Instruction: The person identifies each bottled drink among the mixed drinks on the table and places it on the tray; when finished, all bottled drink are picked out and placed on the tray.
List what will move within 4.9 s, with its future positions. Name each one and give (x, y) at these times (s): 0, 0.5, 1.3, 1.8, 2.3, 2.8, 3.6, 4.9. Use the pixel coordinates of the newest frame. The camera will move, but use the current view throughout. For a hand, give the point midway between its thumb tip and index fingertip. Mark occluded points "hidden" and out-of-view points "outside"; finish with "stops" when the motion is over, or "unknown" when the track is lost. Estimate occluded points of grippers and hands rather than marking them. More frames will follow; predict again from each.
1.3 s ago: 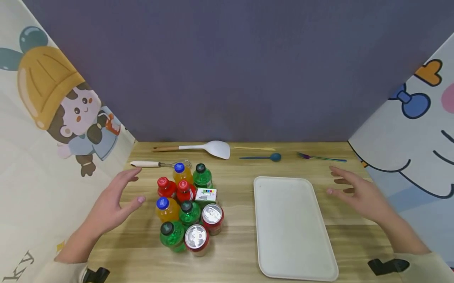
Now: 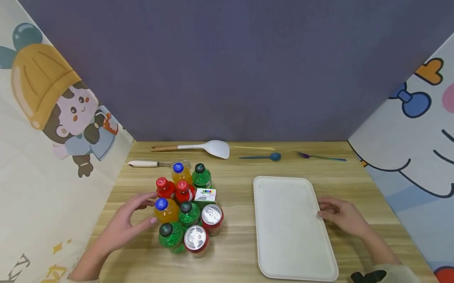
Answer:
orange soda bottle with blue cap: (166, 211) (166, 211) (167, 210) (167, 211) (166, 212) (156, 210) (163, 188) (251, 175)
left hand: (158, 208) (163, 210) (166, 210) (168, 210) (166, 211) (154, 206) (157, 178) (259, 165)

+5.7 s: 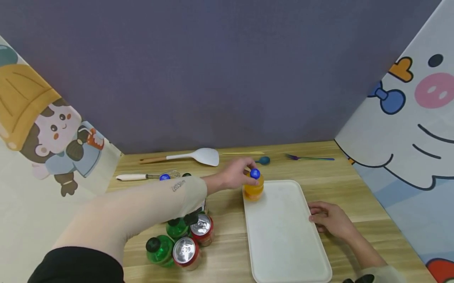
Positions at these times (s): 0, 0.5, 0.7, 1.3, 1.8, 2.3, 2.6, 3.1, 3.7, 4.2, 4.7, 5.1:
left hand: (260, 180) (265, 180) (267, 180) (266, 173) (247, 167) (203, 168) (177, 170) (150, 178) (145, 199) (148, 207) (151, 203) (155, 202)

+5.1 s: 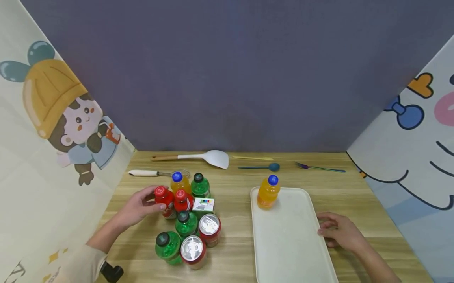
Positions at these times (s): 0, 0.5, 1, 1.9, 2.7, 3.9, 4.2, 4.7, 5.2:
red cola bottle: (165, 201) (164, 201) (161, 198) (164, 162) (238, 148) (307, 173) (304, 181) (300, 189) (296, 195)
left hand: (166, 198) (166, 197) (161, 192) (161, 153) (243, 136) (324, 165) (321, 177) (317, 186) (310, 192)

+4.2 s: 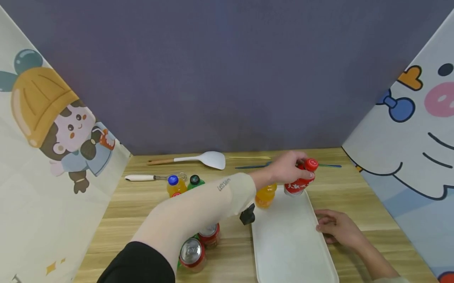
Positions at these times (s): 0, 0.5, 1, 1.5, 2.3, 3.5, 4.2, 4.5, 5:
red cola bottle: (300, 178) (297, 186) (293, 192) stops
left hand: (316, 173) (313, 182) (307, 189) (304, 189) (296, 164) (173, 171) (175, 180) (178, 182) (181, 183)

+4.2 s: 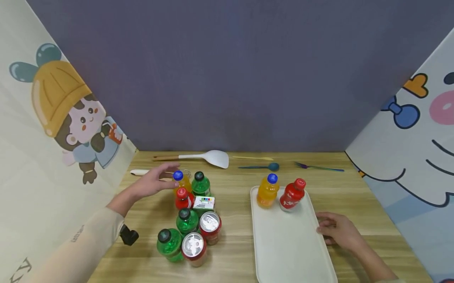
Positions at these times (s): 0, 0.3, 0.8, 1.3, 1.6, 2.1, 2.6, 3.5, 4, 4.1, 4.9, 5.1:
orange soda bottle with blue cap: (182, 182) (182, 182) (182, 182) (181, 182) (178, 181) (170, 175) (173, 159) (238, 167) (280, 180) (287, 186) (310, 212) (309, 212)
left hand: (180, 176) (183, 178) (186, 179) (184, 179) (180, 179) (170, 167) (171, 149) (247, 155) (298, 173) (304, 179) (330, 206) (329, 207)

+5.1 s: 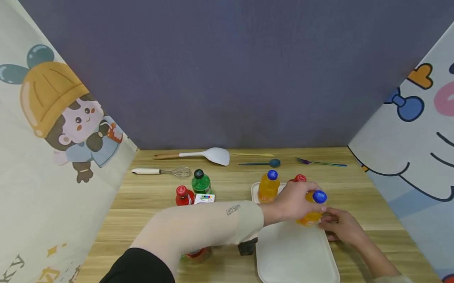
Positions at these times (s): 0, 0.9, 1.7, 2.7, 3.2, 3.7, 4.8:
orange soda bottle with blue cap: (310, 209) (309, 215) (308, 219) stops
left hand: (329, 203) (328, 208) (320, 203) (223, 158) (199, 161) (198, 175) (201, 182)
right hand: (323, 220) (323, 220) (322, 220) (323, 229) stops

